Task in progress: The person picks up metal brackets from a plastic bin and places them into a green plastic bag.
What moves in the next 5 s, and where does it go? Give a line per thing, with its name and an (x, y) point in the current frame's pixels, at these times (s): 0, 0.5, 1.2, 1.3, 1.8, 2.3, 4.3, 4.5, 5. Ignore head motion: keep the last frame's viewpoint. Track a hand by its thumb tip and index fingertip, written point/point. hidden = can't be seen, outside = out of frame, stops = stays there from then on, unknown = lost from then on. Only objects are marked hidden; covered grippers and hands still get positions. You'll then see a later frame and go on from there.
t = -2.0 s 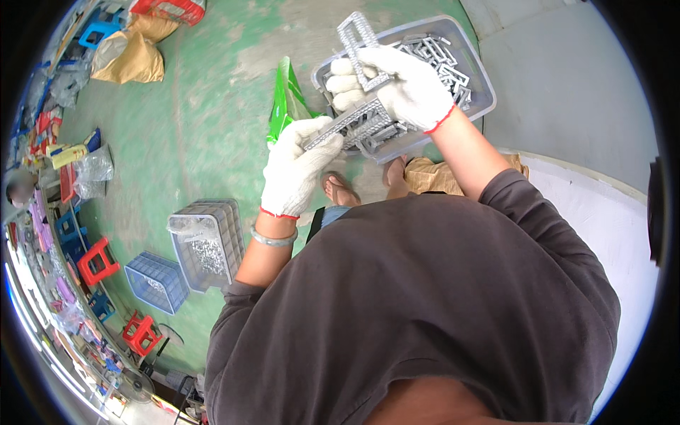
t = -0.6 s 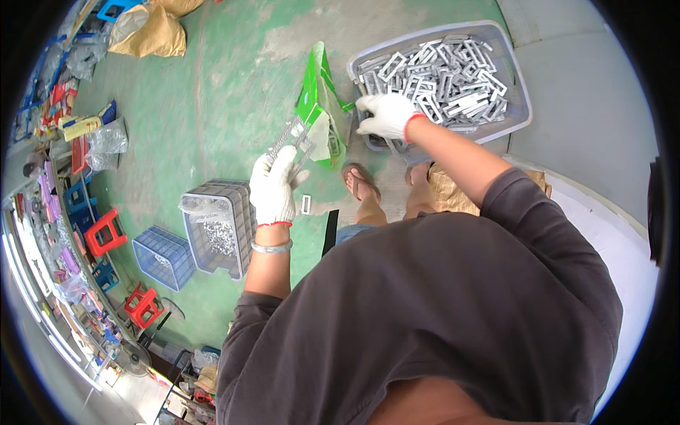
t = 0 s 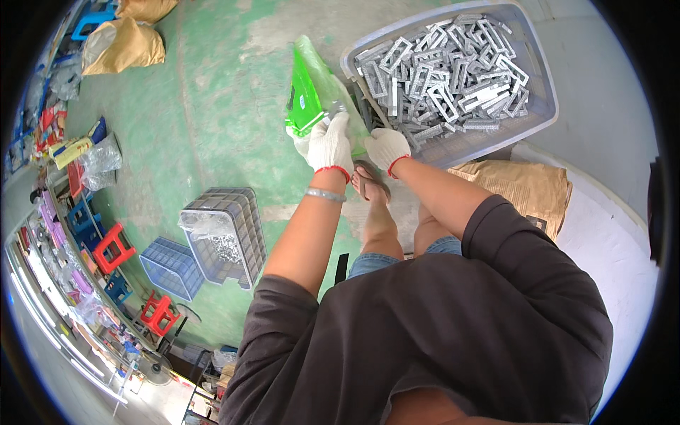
green plastic bag: (319, 93) (333, 117) (341, 98) stops
bunch of metal brackets: hidden hidden (485, 79) (482, 77) (483, 83) (480, 114) (545, 343) (525, 306) (333, 171)
left hand: (342, 117)/(337, 113) (318, 143)/(311, 135) (334, 158)/(310, 145) (343, 156)/(320, 145) (407, 141)/(384, 129) (456, 76)/(454, 63) (229, 359)/(621, 225) (254, 285)/(577, 119) (212, 155)/(269, 84)
right hand: (366, 139)/(371, 143) (361, 168)/(370, 167) (479, 96)/(473, 91) (479, 97)/(471, 91) (490, 87)/(484, 80) (502, 134)/(469, 105) unknown

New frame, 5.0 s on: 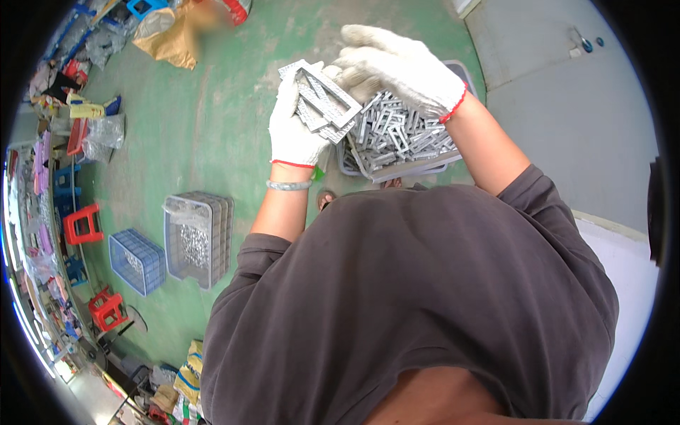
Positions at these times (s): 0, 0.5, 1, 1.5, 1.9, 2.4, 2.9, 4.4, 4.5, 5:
green plastic bag: (318, 170) (318, 170) (311, 108) (341, 155) stops
bunch of metal brackets: (322, 101) (283, 156) (297, 136) hidden hidden hidden hidden hidden hidden hidden
bunch of metal brackets: hidden hidden hidden hidden hidden hidden (387, 116) (401, 105) (406, 96) (414, 64)
left hand: (282, 78)/(310, 64) (278, 136)/(286, 138) (306, 138)/(291, 143) (302, 164)/(300, 157) (319, 144)/(300, 148) (336, 140)/(321, 141) (347, 142)/(333, 142) (359, 159)/(348, 155) (363, 137)/(353, 135) (420, 46)/(398, 43)
right hand: (354, 61)/(352, 36) (309, 153)/(323, 147) (324, 164)/(330, 168) (400, 119)/(397, 103) (400, 121)/(393, 106) (399, 125)/(390, 110) (405, 132)/(391, 117) (409, 114)/(403, 112) (413, 108)/(407, 104) (411, 98)/(407, 86)

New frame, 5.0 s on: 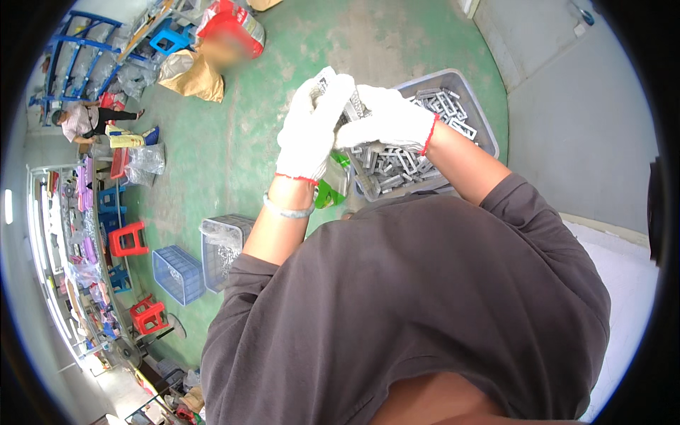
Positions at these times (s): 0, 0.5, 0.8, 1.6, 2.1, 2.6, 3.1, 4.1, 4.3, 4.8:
green plastic bag: (333, 181) (333, 181) (333, 181) (333, 181) (333, 181) (333, 181) (333, 181) (333, 181) (333, 181) (309, 154)
bunch of metal brackets: (345, 101) (331, 97) (333, 109) (310, 94) (299, 109) (313, 102) (277, 108) (317, 187) (309, 179) (295, 185)
left hand: (340, 84)/(336, 81) (303, 80)/(331, 74) (310, 88)/(326, 80) (333, 101)/(351, 85) (255, 98)/(301, 70) (282, 87)/(297, 69) (257, 96)/(293, 86) (319, 175)/(321, 176) (310, 168)/(316, 170) (297, 173)/(303, 173)
right hand: (340, 138)/(347, 122) (328, 132)/(338, 120) (339, 101)/(340, 109) (334, 122)/(329, 101) (377, 67)/(350, 28) (341, 58)/(323, 46) (312, 146)/(279, 123) (387, 193)/(385, 185) (338, 196)/(328, 189) (339, 200)/(341, 197)

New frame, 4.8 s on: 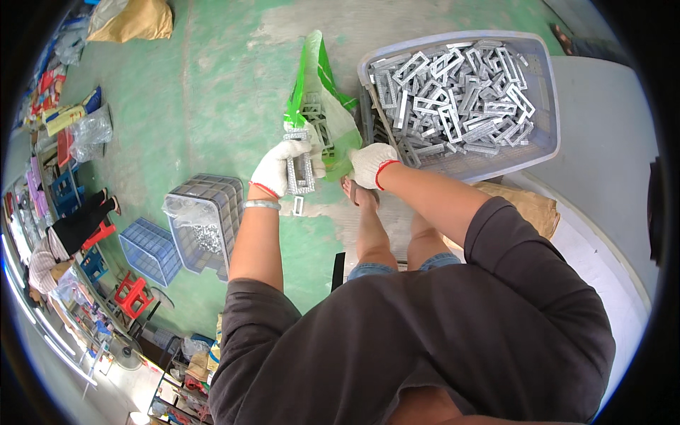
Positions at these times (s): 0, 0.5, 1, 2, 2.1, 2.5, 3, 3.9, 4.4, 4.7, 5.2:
green plastic bag: (321, 108) (326, 105) (336, 130) stops
bunch of metal brackets: (300, 161) (315, 114) hidden hidden hidden hidden hidden hidden hidden hidden hidden
bunch of metal brackets: hidden hidden hidden (466, 87) (466, 85) (464, 94) (486, 94) (541, 113) hidden hidden hidden
left hand: (304, 144)/(311, 138) (320, 124)/(297, 128) (319, 148)/(295, 148) (345, 192)/(320, 182) (338, 194)/(308, 185) (305, 170)/(292, 160) (353, 176)/(342, 175) unknown
right hand: (359, 172)/(361, 166) (367, 188)/(371, 187) (449, 124)/(444, 111) (464, 102)/(462, 102) (468, 104)/(465, 104) (469, 112)/(464, 111) (483, 111)/(477, 104) (530, 146)/(543, 122) unknown

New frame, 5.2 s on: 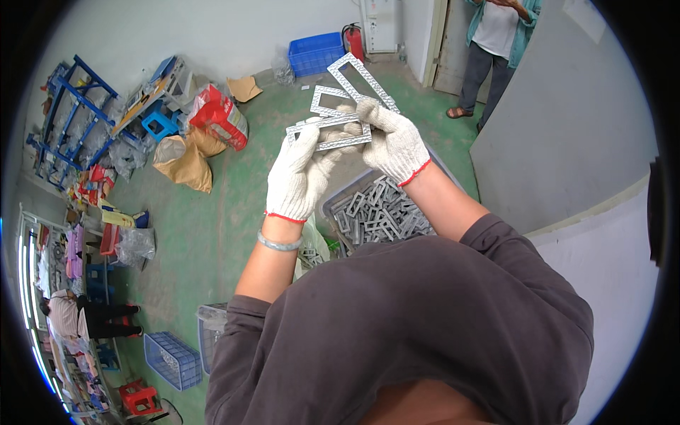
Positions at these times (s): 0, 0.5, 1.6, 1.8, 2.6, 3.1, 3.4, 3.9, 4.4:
bunch of metal brackets: (342, 108) (355, 109) (329, 122) (324, 130) (313, 152) (310, 158) (302, 169) (301, 184) (287, 249)
left hand: (308, 134)/(316, 119) (330, 141)/(320, 110) (288, 152)/(298, 145) (293, 141)/(306, 134) (280, 152)/(292, 138) (270, 158)/(291, 147) (284, 155)/(296, 142) (274, 167)/(292, 154) (285, 239)/(289, 238)
right hand: (369, 107)/(360, 110) (378, 99)/(367, 97) (352, 122)/(346, 109) (343, 132)/(347, 114) (364, 121)/(349, 118) (348, 123)/(331, 122) (341, 188)/(313, 166) (325, 199)/(306, 169) (340, 232)/(343, 230)

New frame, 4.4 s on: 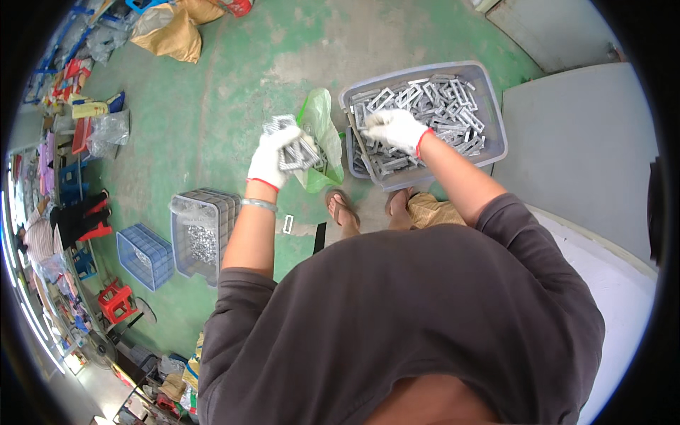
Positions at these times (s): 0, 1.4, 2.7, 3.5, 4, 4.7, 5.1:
bunch of metal brackets: hidden (379, 107) (397, 107) (403, 108) (409, 112) (417, 117) (389, 142)
left hand: (294, 131)/(299, 129) (324, 152)/(309, 153) (385, 112)/(379, 106) (375, 105)/(376, 100) (372, 105)/(376, 101) (404, 132)/(404, 118) (375, 147)/(379, 142)
right hand: (366, 134)/(368, 130) (381, 115)/(390, 99) (405, 104)/(403, 105) (428, 108)/(417, 101) (435, 114)/(438, 104) (429, 118)/(431, 107) (408, 132)/(398, 116)

